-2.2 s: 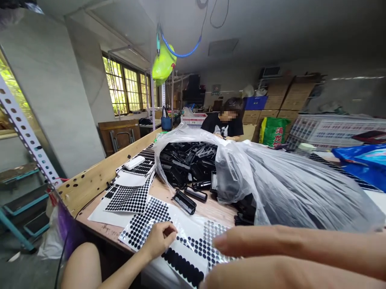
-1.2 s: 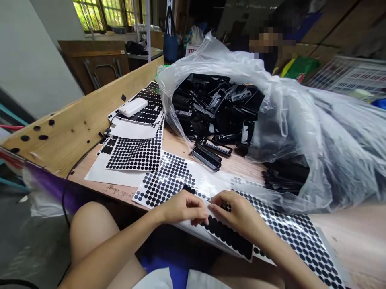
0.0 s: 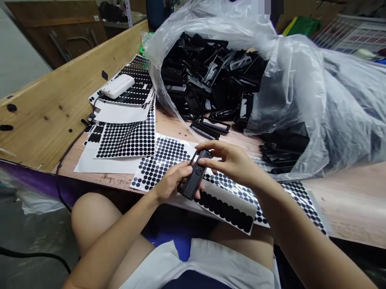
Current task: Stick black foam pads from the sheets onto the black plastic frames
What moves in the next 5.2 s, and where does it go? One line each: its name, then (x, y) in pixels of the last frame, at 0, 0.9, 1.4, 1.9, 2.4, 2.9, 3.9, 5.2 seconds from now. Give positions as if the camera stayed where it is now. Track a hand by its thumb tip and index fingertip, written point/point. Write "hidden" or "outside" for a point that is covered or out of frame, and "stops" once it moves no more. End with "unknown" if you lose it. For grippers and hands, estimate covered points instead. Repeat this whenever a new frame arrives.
black plastic frame: (194, 174) (193, 169) (193, 169) (192, 169) (192, 168) (190, 166) (186, 163) (188, 166)
oval black foam pad: hidden (209, 155) (203, 157) (202, 157) (201, 157) (198, 154) (191, 149) (193, 153)
left hand: (196, 170)/(201, 172) (194, 163)/(196, 171) (195, 164)/(199, 169) (194, 164)/(197, 169) (194, 163)/(197, 168) (190, 161)/(194, 165) (184, 157)/(189, 159) (192, 162)/(191, 163)
right hand: (197, 159)/(194, 148) (214, 150)/(213, 153) (206, 153)/(207, 157) (203, 152)/(206, 157) (204, 153)/(204, 156) (203, 153)/(204, 154) (192, 159)/(198, 165) (206, 134)/(208, 134)

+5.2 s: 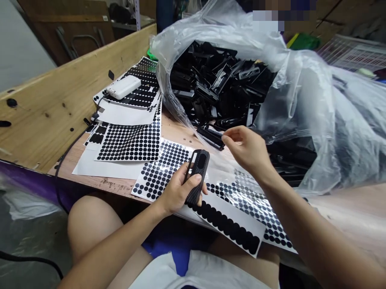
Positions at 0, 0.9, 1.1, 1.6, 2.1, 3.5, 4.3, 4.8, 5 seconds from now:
black plastic frame: (197, 176) (184, 164) (188, 159) (182, 159) (183, 161) (173, 156) (186, 160) stops
black plastic frame: (210, 138) (214, 167) (199, 180) (192, 169) (194, 170) (182, 165) (196, 177) stops
oval black foam pad: (201, 161) (183, 150) (188, 152) (182, 151) (183, 152) (173, 150) (187, 154) stops
left hand: (202, 172)/(198, 172) (187, 159)/(195, 166) (190, 163)/(198, 165) (190, 158)/(197, 174) (196, 162)/(195, 167) (176, 155)/(188, 166) (197, 167)/(198, 175) (196, 168)/(196, 174) (197, 168)/(196, 172)
right hand: (214, 142)/(216, 142) (235, 164)/(221, 164) (212, 165)/(201, 159) (202, 178)/(200, 181) (201, 170)/(206, 175) (194, 178)/(193, 181) (213, 158)/(214, 163) (208, 159)/(210, 163) (207, 159)/(210, 163)

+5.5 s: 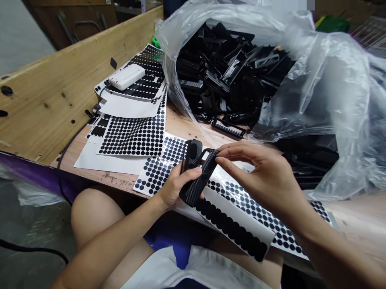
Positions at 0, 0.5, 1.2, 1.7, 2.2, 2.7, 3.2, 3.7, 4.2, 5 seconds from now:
black plastic frame: (191, 157) (190, 157) (177, 158) (181, 156) (183, 154) (179, 152) stops
black plastic frame: (199, 177) (198, 178) (193, 169) (193, 163) (191, 157) stops
black plastic frame: (228, 129) (228, 129) (233, 145) (213, 168) (202, 173) (192, 168) (193, 169) (194, 171) stops
left hand: (203, 166)/(202, 170) (204, 170)/(202, 172) (197, 160)/(196, 161) (200, 162)/(199, 160) (199, 160)/(201, 162) (188, 154)/(197, 167) (190, 155)/(197, 160) (192, 158)/(194, 159) (193, 159)/(194, 160) (195, 159)/(195, 160)
right hand: (217, 158)/(216, 160) (217, 161)/(217, 150) (240, 140)/(231, 148) (221, 175)/(215, 164) (213, 170)/(213, 163) (199, 160)/(199, 164) (200, 166)/(204, 172) (196, 170)/(203, 173) (196, 172)/(203, 174) (195, 169)/(208, 163)

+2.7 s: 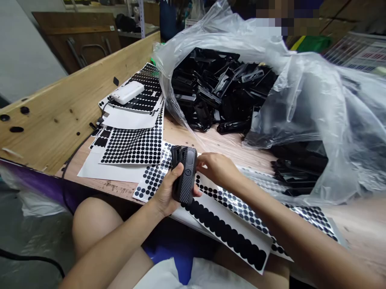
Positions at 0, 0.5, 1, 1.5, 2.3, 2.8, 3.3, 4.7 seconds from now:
black plastic frame: (176, 161) (175, 162) (175, 163) (175, 164) (176, 163) (171, 159) (173, 166) (180, 170)
black plastic frame: (182, 165) (182, 164) (183, 164) (183, 165) (184, 165) (176, 162) (179, 169) (188, 174)
black plastic frame: (188, 175) (189, 176) (190, 178) (190, 179) (191, 179) (180, 172) (183, 185) (192, 194)
left hand: (183, 162)/(194, 174) (185, 163)/(193, 168) (186, 165)/(191, 167) (187, 167)/(191, 168) (189, 167)/(191, 168) (175, 155)/(187, 171) (179, 169)/(192, 182) (194, 176)/(197, 187)
right hand: (196, 167)/(196, 171) (193, 173)/(199, 178) (190, 177)/(198, 180) (190, 178)/(198, 181) (190, 176)/(202, 170) (194, 186)/(193, 183) (205, 176)/(206, 179) (205, 173)/(208, 177)

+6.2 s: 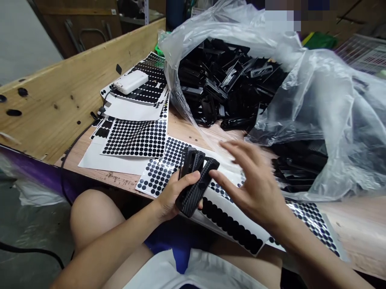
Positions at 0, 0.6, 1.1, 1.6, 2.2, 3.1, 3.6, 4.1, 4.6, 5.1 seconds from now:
black plastic frame: (186, 162) (234, 188) hidden hidden hidden hidden hidden hidden hidden hidden
black plastic frame: (194, 167) (240, 199) hidden hidden hidden hidden hidden hidden hidden hidden
black plastic frame: (198, 187) (248, 208) hidden hidden hidden hidden hidden hidden hidden hidden
black plastic frame: hidden hidden hidden hidden hidden hidden hidden hidden (267, 103) (222, 175)
strip of oval black foam pads: (232, 226) (232, 226) (232, 226) (215, 207) (266, 265) (214, 188) (217, 191) (221, 194) stops
left hand: (201, 169)/(200, 179) (220, 180)/(208, 162) (236, 191)/(225, 179) (197, 164)/(197, 167) (254, 259)/(218, 236) (256, 209)/(231, 203) unknown
right hand: (210, 170)/(211, 152) (254, 187)/(242, 167) outside/(313, 276) (227, 221)/(227, 205) outside/(271, 253) (228, 200)/(216, 182) (185, 80)/(188, 57) (215, 101)/(216, 96) (261, 109)/(248, 115) (233, 167)/(218, 176)

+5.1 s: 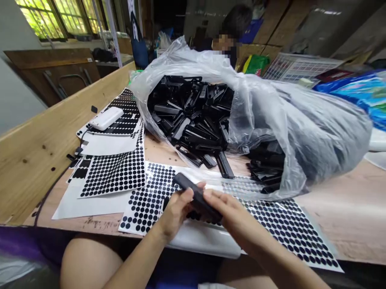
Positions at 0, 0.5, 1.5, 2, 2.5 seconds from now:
large clear plastic bag of frames: (244, 124) (237, 112) (235, 115) stops
left hand: (189, 181)/(204, 184) (184, 174)/(202, 181) (191, 184)/(202, 195) stops
right hand: (203, 188)/(196, 198) (246, 182)/(240, 181) (229, 174)/(229, 177) (225, 173)/(232, 176) (199, 196)/(205, 201)

